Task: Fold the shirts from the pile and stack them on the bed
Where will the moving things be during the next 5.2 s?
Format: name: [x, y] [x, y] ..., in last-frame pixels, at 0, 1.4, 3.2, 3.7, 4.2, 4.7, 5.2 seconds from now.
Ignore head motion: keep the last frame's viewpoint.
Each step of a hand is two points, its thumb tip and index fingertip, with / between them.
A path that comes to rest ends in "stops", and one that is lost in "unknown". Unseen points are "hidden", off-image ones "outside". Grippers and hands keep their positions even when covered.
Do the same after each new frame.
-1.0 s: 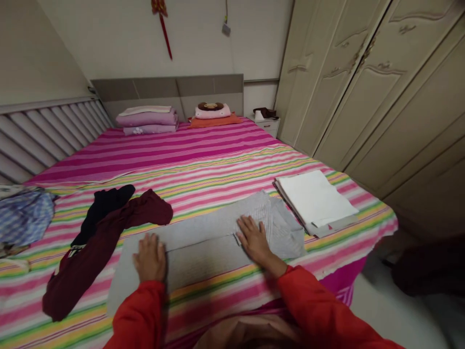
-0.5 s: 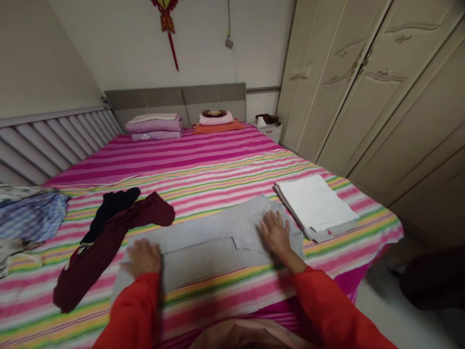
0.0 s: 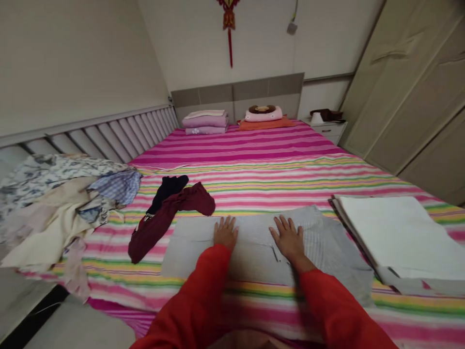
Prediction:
light gray shirt: [258, 247] [245, 245] [235, 242] [225, 244] [226, 241] [219, 236] [220, 244]
left hand: [235, 229]/[234, 218] [204, 227]/[194, 221] unknown
right hand: [272, 228]/[275, 217] [312, 224]/[317, 215] [249, 266]/[247, 249] [266, 251]/[265, 235] [258, 254]/[257, 235] [260, 258]/[256, 240] [288, 239]/[274, 235]

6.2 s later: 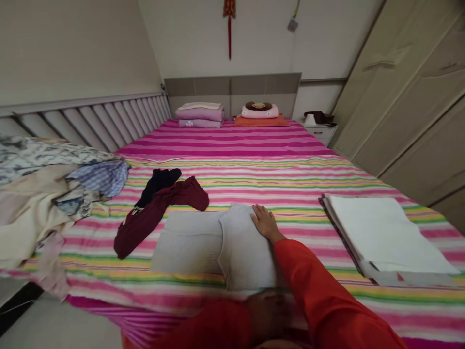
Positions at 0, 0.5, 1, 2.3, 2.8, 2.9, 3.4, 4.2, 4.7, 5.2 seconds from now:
light gray shirt: [222, 245] [218, 243] [216, 242] [219, 245] [227, 244] [240, 249] [249, 246] [248, 246] [251, 247] [244, 238]
right hand: [251, 214]/[251, 205] [268, 234]/[272, 224] [266, 246]/[267, 238] [227, 218]/[221, 213] [243, 215]/[225, 215] [251, 214]/[230, 216] [260, 216]/[254, 219] [263, 242]/[269, 243] [275, 250]/[277, 260] [266, 217]/[267, 220]

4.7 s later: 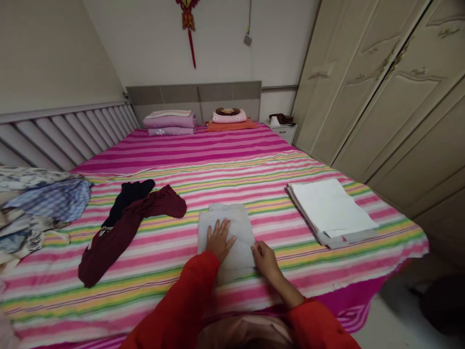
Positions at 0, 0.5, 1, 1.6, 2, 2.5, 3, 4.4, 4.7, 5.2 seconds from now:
light gray shirt: [231, 243] [224, 236] [231, 241] [228, 245] [232, 242] [224, 241] stops
left hand: [232, 235]/[229, 221] [249, 249]/[244, 231] [206, 223]/[211, 214] [211, 223]/[211, 214] [211, 222]/[210, 213] [255, 254]/[256, 238] [257, 284]/[261, 273] [212, 282]/[219, 268] [212, 236]/[214, 226] [215, 231]/[215, 220]
right hand: [250, 240]/[254, 250] [242, 212]/[243, 216] [211, 221]/[206, 210] [224, 217]/[226, 209] [246, 213]/[245, 207] [226, 228]/[224, 218] [231, 220]/[228, 212] [204, 221]/[204, 213] [212, 235]/[209, 223] [226, 216]/[227, 208]

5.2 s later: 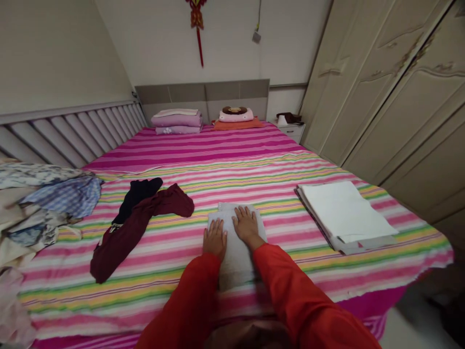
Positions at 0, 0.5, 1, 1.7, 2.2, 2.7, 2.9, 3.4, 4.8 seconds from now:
light gray shirt: [235, 242] [235, 242] [234, 241] [235, 241] [234, 242] [271, 263] [327, 248] [351, 194] [345, 210]
left hand: [223, 231]/[223, 221] [227, 239]/[226, 226] [225, 262]/[227, 247] [231, 217]/[228, 209] [199, 238]/[201, 230] [209, 233]/[208, 228] [228, 232]/[225, 225] [226, 233]/[224, 226] [226, 235]/[223, 227]
right hand: [234, 217]/[235, 208] [241, 241]/[240, 227] [262, 237]/[264, 226] [260, 233]/[262, 229] [245, 236]/[250, 235] [286, 253]/[282, 246] [334, 233]/[327, 226] [367, 191]/[364, 190] [349, 187]/[353, 178]

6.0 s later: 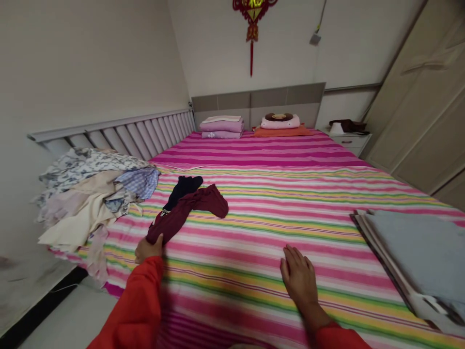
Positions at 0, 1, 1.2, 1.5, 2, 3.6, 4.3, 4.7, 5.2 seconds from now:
maroon T-shirt: hidden [230, 248] [231, 252] [233, 258] [246, 266] hidden [267, 243] [266, 250] [265, 250]
right hand: [283, 259]/[282, 247] [277, 258]/[275, 255] [245, 271]/[253, 286] [263, 283]/[260, 288] [291, 306]/[280, 297] unknown

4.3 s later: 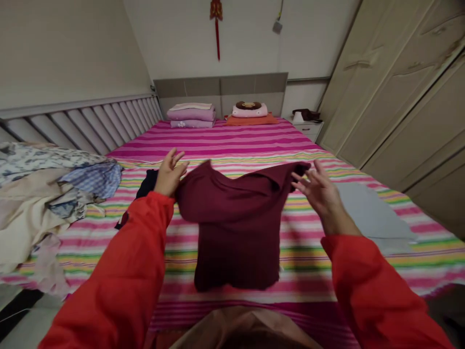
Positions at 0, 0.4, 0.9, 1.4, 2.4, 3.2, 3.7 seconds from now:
maroon T-shirt: [238, 223] [240, 229] [239, 230] [243, 263] [256, 237] [217, 225] [216, 184]
left hand: [186, 162]/[181, 150] [204, 257]/[201, 256] [208, 255]/[202, 265] [186, 276]/[184, 280] [200, 206]/[198, 201] [123, 131]/[115, 145] unknown
right hand: [308, 170]/[309, 159] [270, 270]/[275, 276] [272, 260]/[281, 273] [317, 252]/[311, 245] [303, 243]/[303, 245] [298, 161]/[302, 163] [309, 186]/[309, 184]

